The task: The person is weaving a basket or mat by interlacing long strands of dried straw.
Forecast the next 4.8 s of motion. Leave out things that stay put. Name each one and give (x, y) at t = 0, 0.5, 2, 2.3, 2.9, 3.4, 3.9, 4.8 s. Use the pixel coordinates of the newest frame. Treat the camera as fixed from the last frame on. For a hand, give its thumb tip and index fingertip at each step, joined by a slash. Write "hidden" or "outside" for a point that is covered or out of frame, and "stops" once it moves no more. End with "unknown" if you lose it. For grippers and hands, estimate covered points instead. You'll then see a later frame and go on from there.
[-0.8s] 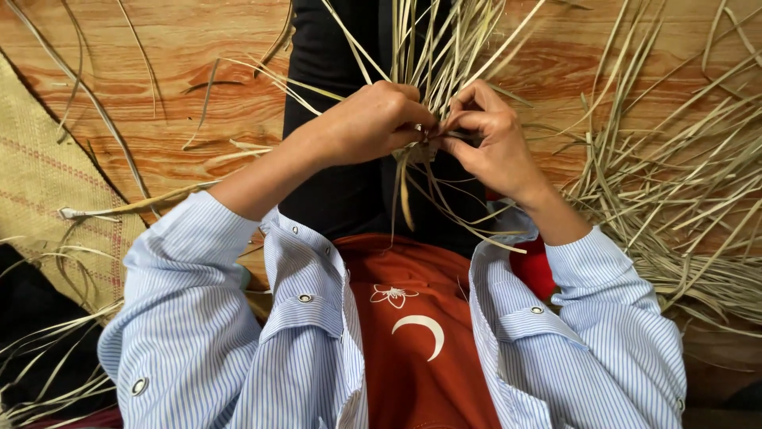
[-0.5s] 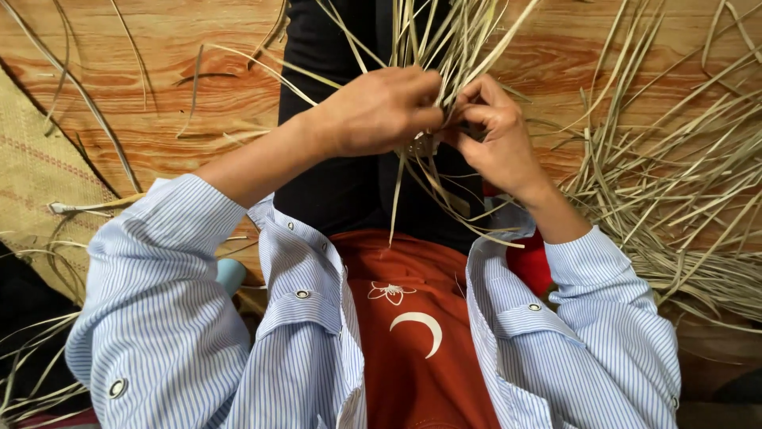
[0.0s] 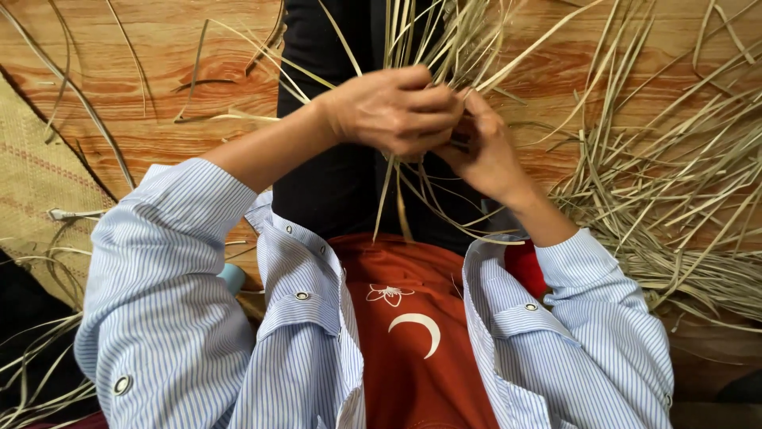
partly woven straw basket: (426, 133) (408, 135) (427, 127) (427, 124) (420, 129) (420, 137) (426, 136) (433, 132)
left hand: (438, 123)/(444, 121) (345, 64)/(354, 50) (423, 129)/(428, 120) (428, 116)/(429, 111) (424, 125)/(426, 125) (423, 126)/(426, 134) (424, 134)/(428, 127) (437, 128)/(437, 131)
right hand: (429, 145)/(435, 110) (429, 140)/(434, 139) (449, 110)/(461, 66) (451, 108)/(454, 98) (441, 147)/(434, 137) (425, 155)/(434, 132) (446, 127)/(446, 120) (462, 130)/(469, 125)

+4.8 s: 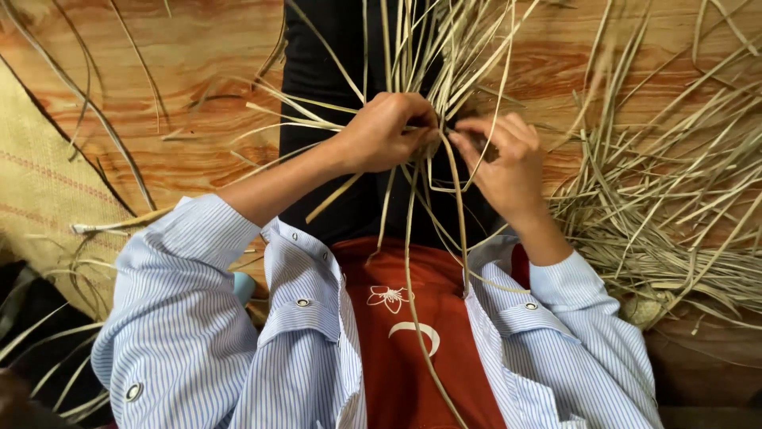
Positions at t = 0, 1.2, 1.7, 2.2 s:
right hand: (457, 136)/(464, 130) (450, 136)/(445, 126) (443, 136)/(442, 130) (442, 166)/(435, 156)

